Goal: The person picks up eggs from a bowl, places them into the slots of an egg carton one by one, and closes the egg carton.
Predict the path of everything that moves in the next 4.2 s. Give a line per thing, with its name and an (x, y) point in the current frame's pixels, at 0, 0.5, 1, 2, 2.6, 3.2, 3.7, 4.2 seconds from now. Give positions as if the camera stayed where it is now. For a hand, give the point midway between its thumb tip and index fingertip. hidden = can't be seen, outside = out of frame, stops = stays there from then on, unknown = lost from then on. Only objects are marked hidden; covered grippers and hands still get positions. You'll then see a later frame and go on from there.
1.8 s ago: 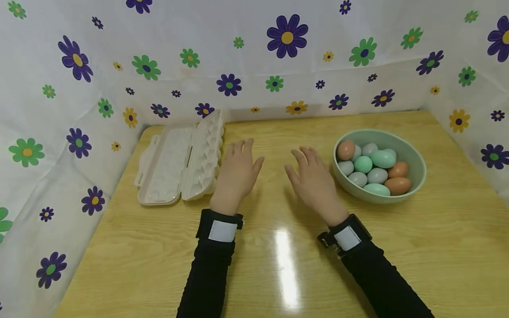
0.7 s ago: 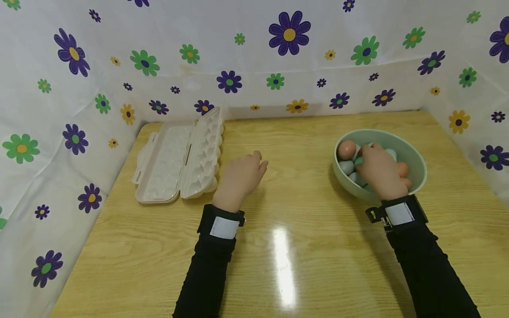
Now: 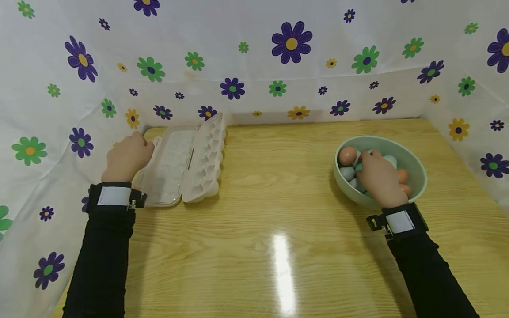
white plastic egg carton: (185, 163) (185, 163) (185, 163) (186, 163) (186, 162) (189, 162) (192, 163) (196, 161)
left hand: (146, 148) (128, 155) (140, 154) (146, 163) (143, 163) (144, 164) (144, 161) (147, 158)

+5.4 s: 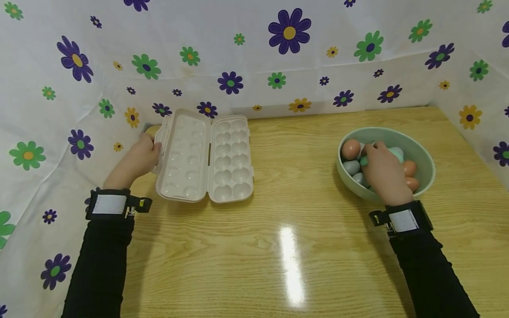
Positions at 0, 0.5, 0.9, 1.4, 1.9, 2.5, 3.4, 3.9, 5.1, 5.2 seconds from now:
white plastic egg carton: (205, 157) (217, 160) (229, 163) (239, 167) (249, 173) (258, 178) (266, 182) (271, 184) (279, 189) (279, 188)
left hand: (157, 143) (170, 144) (181, 145) (192, 148) (200, 153) (208, 158) (216, 161) (220, 163) (227, 167) (227, 169)

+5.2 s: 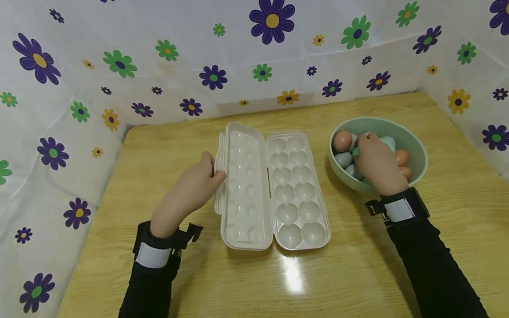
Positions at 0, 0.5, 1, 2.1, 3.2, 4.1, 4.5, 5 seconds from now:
mint green egg: (357, 152) (357, 152) (357, 152) (357, 154) (358, 151) (356, 145) (353, 141) (348, 135)
right hand: (344, 152) (343, 151) (343, 150) (340, 152) (340, 149) (340, 144) (337, 139) (332, 133)

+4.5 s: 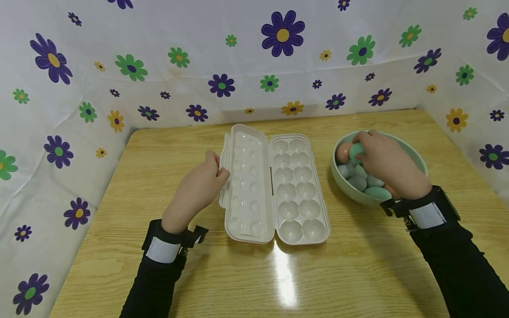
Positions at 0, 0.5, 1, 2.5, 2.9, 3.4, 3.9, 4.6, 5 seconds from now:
mint green egg: (357, 152) (353, 146) (340, 142) (290, 138) (282, 136) (277, 136) (277, 142) stops
right hand: (341, 150) (337, 143) (323, 144) (278, 138) (271, 137) (266, 136) (266, 141) (266, 144) (265, 145)

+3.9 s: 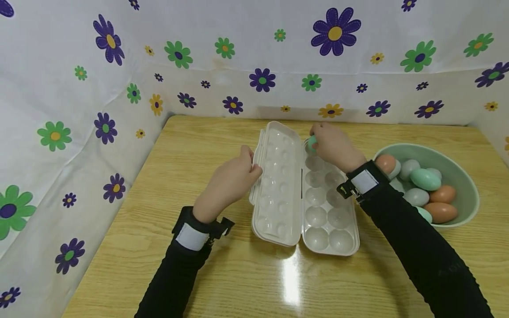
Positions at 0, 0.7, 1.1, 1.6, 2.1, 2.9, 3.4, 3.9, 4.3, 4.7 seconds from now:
right hand: (301, 141) (301, 144) (299, 146) (298, 147) (298, 148) (304, 145) (315, 147) (326, 150) (341, 153) (358, 153)

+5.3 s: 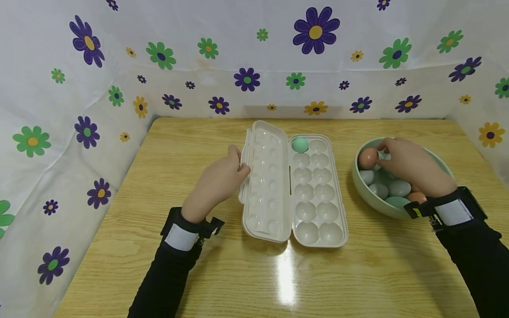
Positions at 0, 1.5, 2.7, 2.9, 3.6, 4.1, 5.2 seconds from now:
mint green egg: hidden (402, 167) (396, 160) (388, 150) (360, 138) (332, 139) (295, 150)
right hand: (362, 156) (385, 172) (380, 161) (370, 153) (342, 141) (316, 143) (283, 150)

